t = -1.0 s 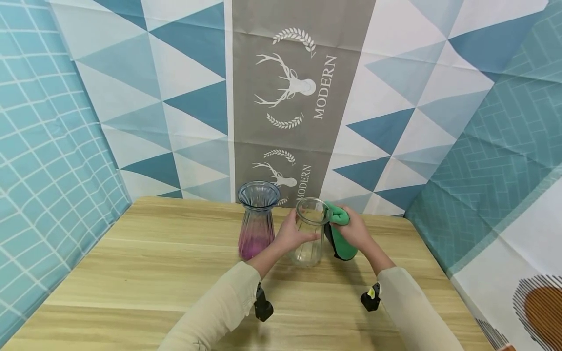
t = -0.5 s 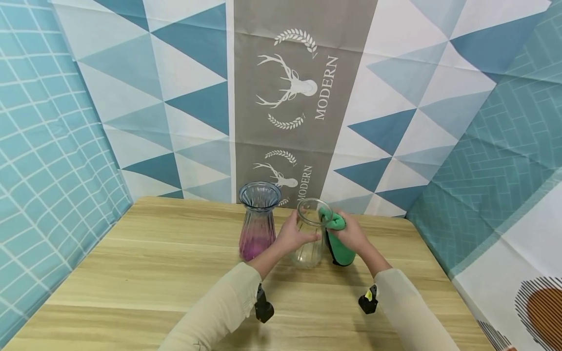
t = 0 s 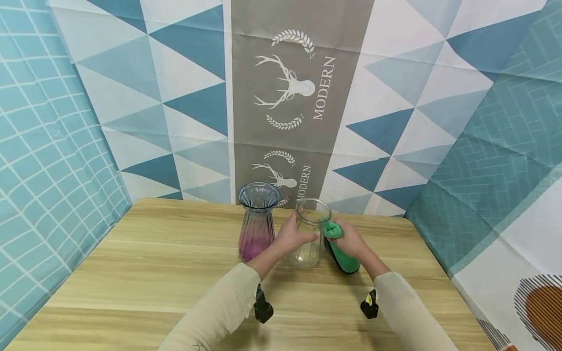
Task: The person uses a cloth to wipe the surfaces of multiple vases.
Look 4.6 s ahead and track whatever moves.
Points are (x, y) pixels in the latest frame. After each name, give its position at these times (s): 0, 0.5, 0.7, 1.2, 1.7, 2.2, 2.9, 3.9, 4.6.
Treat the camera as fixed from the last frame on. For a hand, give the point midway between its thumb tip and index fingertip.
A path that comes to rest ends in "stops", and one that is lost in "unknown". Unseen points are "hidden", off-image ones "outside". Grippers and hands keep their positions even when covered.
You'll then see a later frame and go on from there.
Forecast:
right hand: (323, 232) (325, 231) (326, 224) (322, 221) (323, 230) (322, 237) (326, 221) (321, 222) (327, 233)

